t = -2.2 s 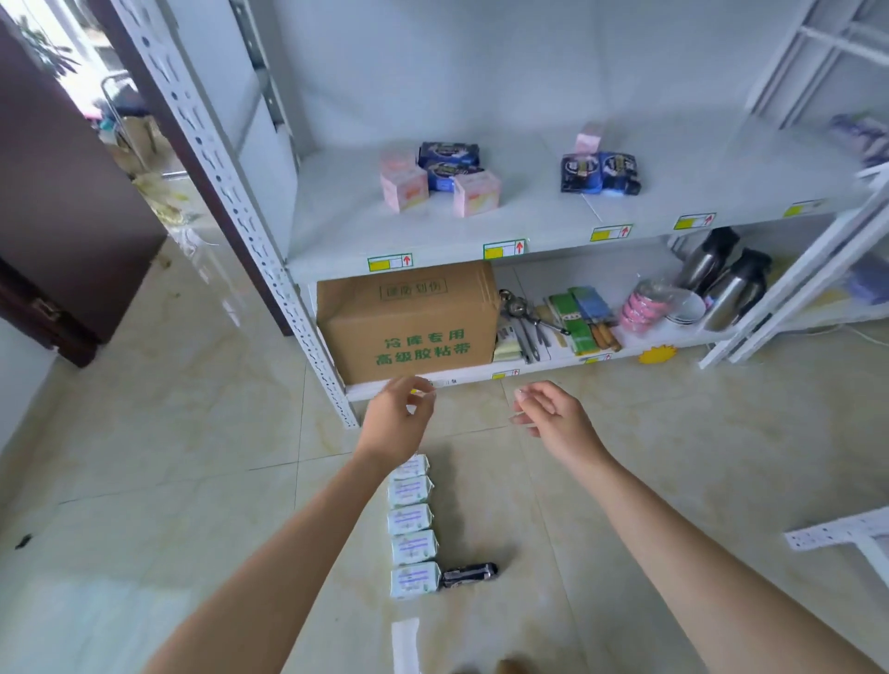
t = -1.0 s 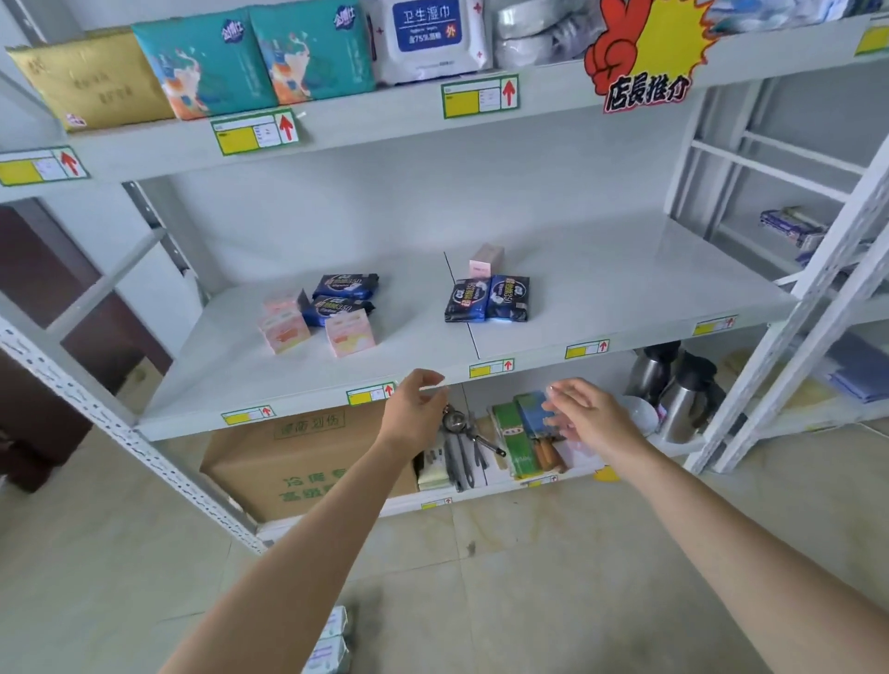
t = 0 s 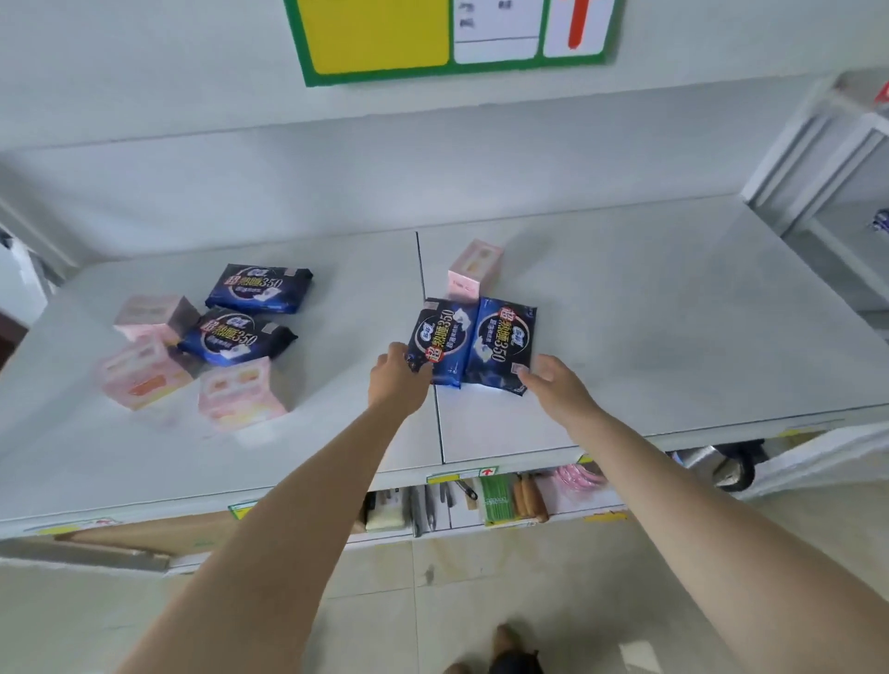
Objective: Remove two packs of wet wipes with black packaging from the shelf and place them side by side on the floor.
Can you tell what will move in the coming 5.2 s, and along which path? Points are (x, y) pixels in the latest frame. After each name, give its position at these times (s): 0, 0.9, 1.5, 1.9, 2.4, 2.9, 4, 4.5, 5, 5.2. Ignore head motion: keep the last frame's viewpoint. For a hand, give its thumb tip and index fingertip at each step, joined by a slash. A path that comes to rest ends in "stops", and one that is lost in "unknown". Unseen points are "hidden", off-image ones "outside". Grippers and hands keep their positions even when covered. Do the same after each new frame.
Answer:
black and blue wipes pack: (442, 341) (440, 351) (415, 384) (393, 451) outside outside outside outside outside outside
black and blue wipes pack: (501, 345) (507, 351) (558, 392) (574, 477) outside outside outside outside outside outside
left hand: (426, 364)/(404, 351) (441, 373)/(413, 363) (388, 417)/(370, 407) (356, 505)/(340, 483) outside outside outside outside outside outside
right hand: (520, 366)/(529, 358) (505, 368)/(521, 362) (574, 428)/(594, 413) (616, 520)/(635, 505) outside outside outside outside outside outside

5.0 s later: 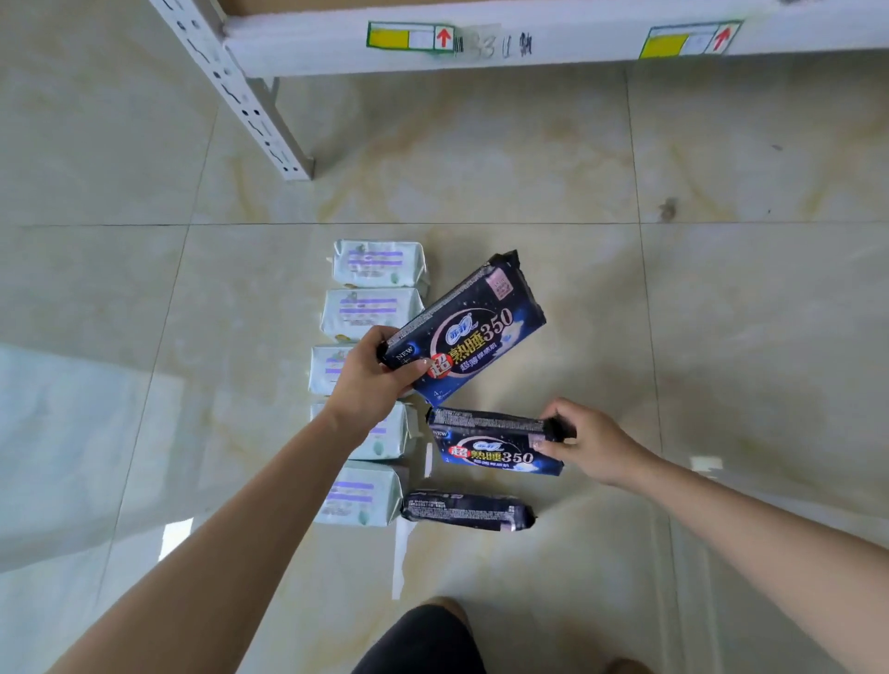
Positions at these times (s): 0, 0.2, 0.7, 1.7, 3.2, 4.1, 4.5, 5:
black and blue wipes pack: (464, 329) (482, 346) (477, 378) (493, 443) (478, 453) stops
black and blue wipes pack: (497, 441) (488, 447) (481, 470) (497, 477) (479, 489) stops
left hand: (426, 363)/(412, 347) (440, 367)/(432, 347) (433, 390)/(433, 368) (475, 522)/(491, 451) (399, 475)/(397, 401) unknown
right hand: (531, 445)/(543, 432) (527, 457)/(537, 442) (528, 453)/(533, 404) (514, 437)/(511, 417) (648, 423)/(636, 440) unknown

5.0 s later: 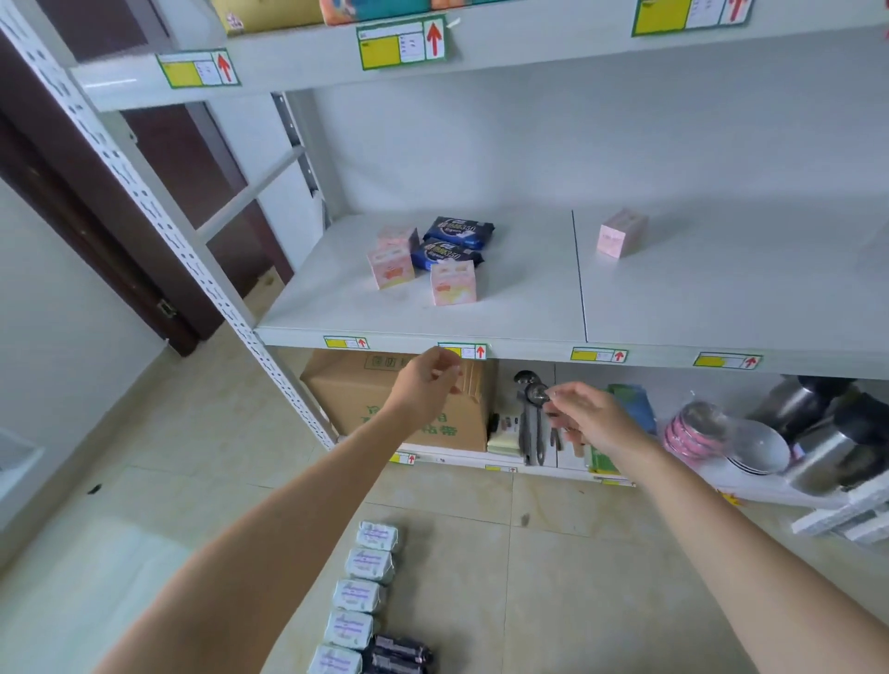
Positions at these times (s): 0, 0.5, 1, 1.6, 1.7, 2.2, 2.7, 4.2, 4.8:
black and blue wipes pack: (446, 254) (446, 254) (446, 254) (448, 257) (453, 257) (454, 247) (443, 219) (467, 423) (313, 566)
black and blue wipes pack: (458, 231) (458, 231) (458, 231) (453, 230) (455, 232) (460, 228) (471, 199) (495, 374) (340, 510)
left hand: (451, 365)/(461, 367) (434, 279)/(439, 282) (426, 247)/(425, 254) (441, 248)/(430, 244) (441, 248)/(433, 247) (449, 235)/(446, 236) (438, 211)/(433, 208) (434, 406)/(417, 388) (286, 578)/(287, 523)
right hand: (551, 395)/(544, 396) (522, 293)/(519, 292) (488, 241)/(488, 239) (461, 236)/(463, 220) (461, 235)/(473, 218) (466, 242)/(483, 226) (475, 209)/(487, 201) (487, 423)/(497, 410) (333, 584)/(349, 547)

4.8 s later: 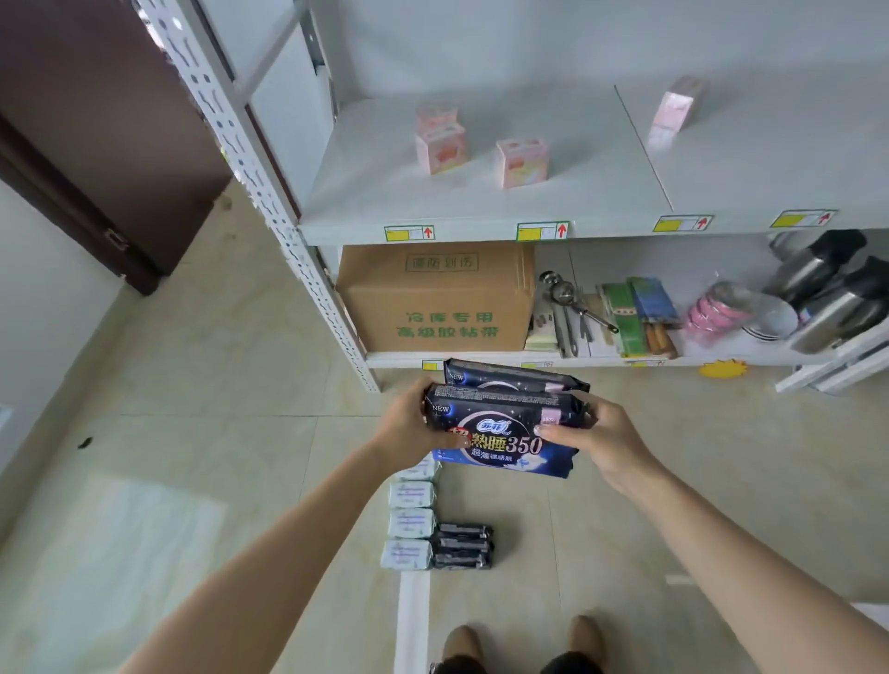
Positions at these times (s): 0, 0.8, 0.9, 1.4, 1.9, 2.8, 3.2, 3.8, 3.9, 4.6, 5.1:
black and blue wipes pack: (503, 431) (488, 488) (485, 486) (473, 486) (477, 507) (467, 519) stops
black and blue wipes pack: (514, 378) (488, 452) (484, 453) (474, 470) (478, 495) (466, 506) stops
left hand: (465, 449)/(447, 402) (465, 498)/(455, 446) (464, 503)/(455, 447) (454, 490)/(448, 463) (460, 510)/(461, 484) (473, 538)/(471, 511) (476, 533)/(469, 510) (470, 517)/(464, 505) (466, 506)/(462, 501) (493, 443)/(495, 440) (564, 367)/(566, 377)
right hand: (535, 441)/(539, 407) (506, 474)/(513, 431) (501, 475)/(509, 437) (483, 488)/(488, 469) (487, 509)/(491, 494) (482, 511)/(481, 501) (481, 511)/(482, 498) (491, 505)/(495, 499) (492, 501)/(494, 498) (516, 448)/(513, 453) (649, 380)/(648, 390)

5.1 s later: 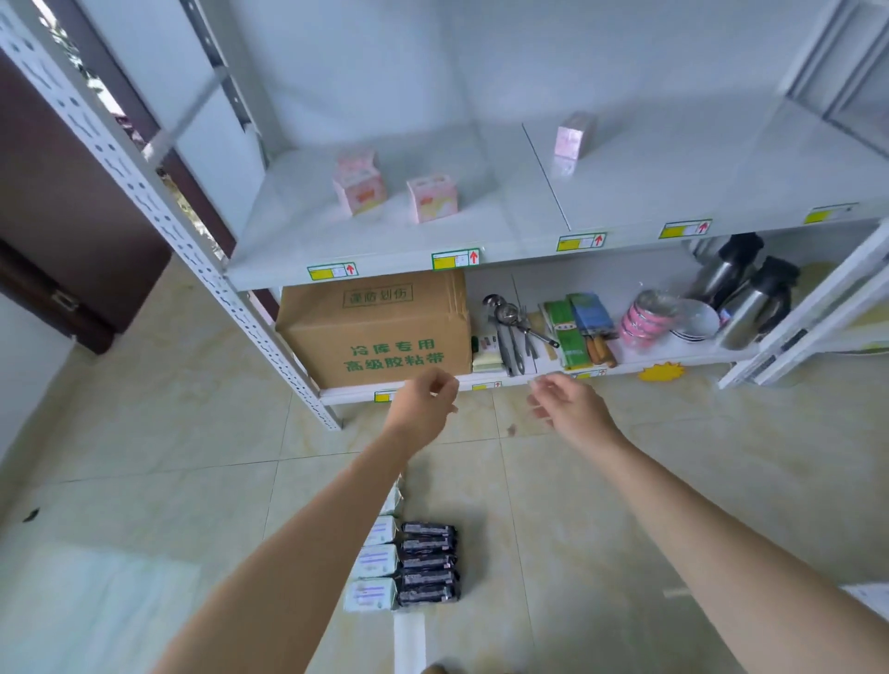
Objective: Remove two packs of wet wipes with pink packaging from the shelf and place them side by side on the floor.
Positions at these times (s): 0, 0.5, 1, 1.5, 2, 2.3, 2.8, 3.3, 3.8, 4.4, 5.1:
pink wipes pack: (432, 197) (432, 197) (432, 197) (432, 197) (432, 197) (436, 203) (445, 202) (449, 201) (489, 162) (561, 222) (570, 323)
pink wipes pack: (575, 136) (575, 136) (575, 136) (575, 136) (575, 136) (576, 135) (575, 140) (553, 159) (573, 173) (631, 219) (643, 326)
left hand: (452, 379)/(455, 388) (471, 313)/(479, 316) (472, 235)/(477, 235) (457, 194)/(438, 191) (452, 195)/(422, 164) (451, 202)/(429, 178) (449, 208)/(434, 171) (456, 207)/(435, 173) (494, 164)/(471, 148) (567, 207)/(541, 204) (564, 298)/(563, 303)
right hand: (529, 383)/(527, 392) (618, 330)/(613, 328) (593, 240)/(594, 235) (578, 176)/(578, 177) (573, 126)/(578, 123) (569, 128)/(578, 117) (567, 145)/(572, 130) (547, 148)/(557, 134) (576, 136)/(579, 143) (646, 181)/(640, 192) (669, 275)/(649, 310)

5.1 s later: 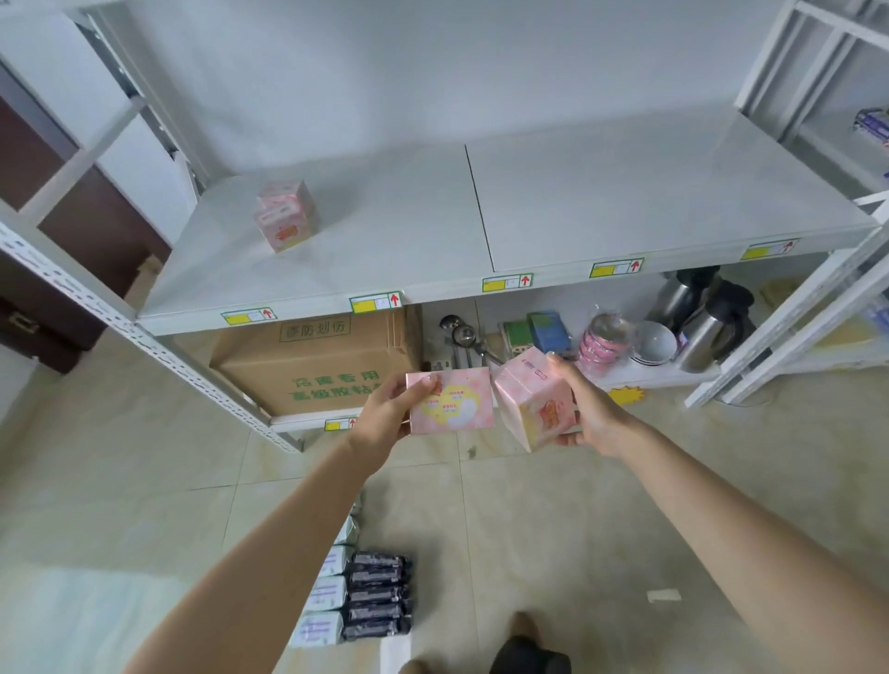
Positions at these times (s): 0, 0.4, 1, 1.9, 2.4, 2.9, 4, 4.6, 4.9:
pink wipes pack: (450, 400) (349, 464) (283, 532) (367, 574) (386, 578) (401, 558) (423, 572) stops
pink wipes pack: (535, 397) (401, 473) (328, 520) (423, 583) (425, 594) (425, 605) (420, 618) stops
left hand: (433, 380)/(438, 383) (325, 448)/(334, 447) (253, 521)/(271, 522) (356, 565)/(361, 566) (375, 569)/(379, 570) (391, 553)/(397, 554) (407, 579)/(407, 545) (419, 587)/(415, 568) (421, 587)/(424, 557)
right hand: (545, 355)/(530, 388) (424, 423)/(408, 463) (343, 521)/(356, 523) (433, 589)/(429, 592) (431, 600)/(439, 596) (432, 619)/(439, 589) (431, 590)/(431, 549) (433, 582)/(435, 550) (419, 581)/(424, 547)

